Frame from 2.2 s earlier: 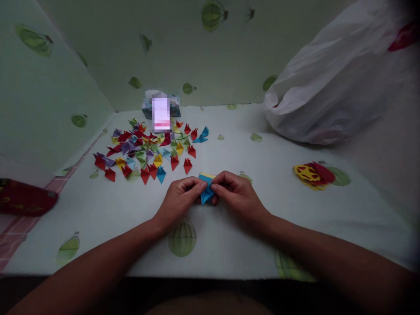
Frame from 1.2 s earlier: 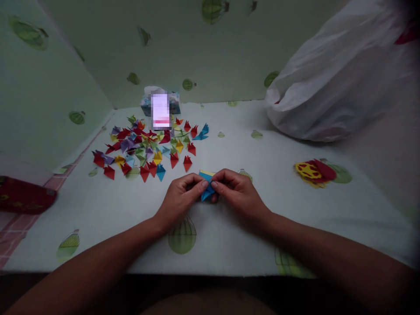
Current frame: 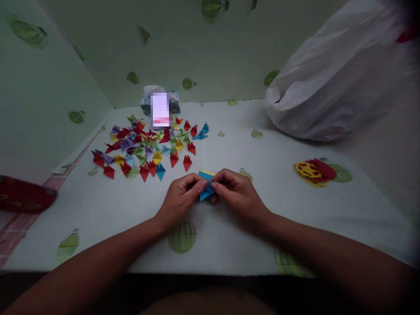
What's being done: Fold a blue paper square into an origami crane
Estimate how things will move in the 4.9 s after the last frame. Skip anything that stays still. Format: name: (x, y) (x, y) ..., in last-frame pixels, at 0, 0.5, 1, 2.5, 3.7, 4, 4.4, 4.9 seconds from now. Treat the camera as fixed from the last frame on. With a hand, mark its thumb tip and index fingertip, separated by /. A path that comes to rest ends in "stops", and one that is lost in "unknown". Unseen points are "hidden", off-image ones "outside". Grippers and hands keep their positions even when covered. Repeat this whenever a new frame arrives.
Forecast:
left hand: (209, 180)/(206, 192) (209, 183)/(207, 192) (209, 184)/(207, 191) (210, 181)/(206, 182) (209, 184)/(206, 185) (210, 184)/(207, 186) (211, 184)/(208, 183) (212, 183)/(209, 189)
right hand: (209, 185)/(212, 189) (210, 185)/(214, 190) (210, 182)/(211, 188) (209, 178)/(209, 183) (208, 182)/(209, 184) (206, 185)/(210, 185) (203, 191)/(212, 188) (209, 181)/(212, 186)

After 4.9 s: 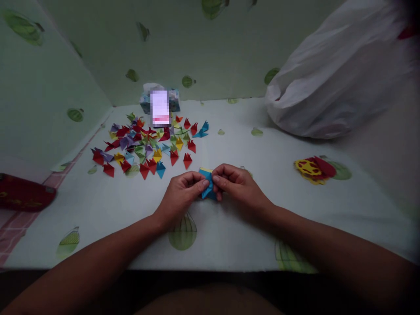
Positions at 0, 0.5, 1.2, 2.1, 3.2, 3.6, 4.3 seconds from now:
left hand: (213, 180)/(210, 186) (212, 182)/(211, 189) (213, 180)/(211, 190) (215, 183)/(211, 191) (209, 176)/(205, 184) (204, 178)/(206, 182) (205, 177)/(201, 182)
right hand: (210, 178)/(213, 183) (209, 181)/(213, 183) (210, 177)/(213, 184) (208, 182)/(215, 186) (207, 180)/(215, 186) (203, 187)/(212, 193) (201, 192)/(214, 198)

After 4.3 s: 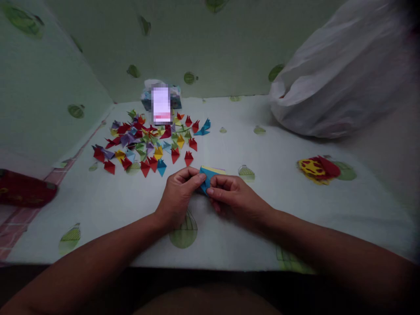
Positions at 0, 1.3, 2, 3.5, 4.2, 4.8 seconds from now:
left hand: (206, 175)/(203, 181) (211, 176)/(208, 183) (210, 176)/(214, 177) (209, 176)/(215, 176) (213, 181)/(212, 181) (212, 178)/(212, 180)
right hand: (202, 191)/(215, 197) (207, 180)/(214, 183) (210, 177)/(216, 179) (211, 177)/(215, 179) (207, 179)/(217, 182) (211, 176)/(216, 179)

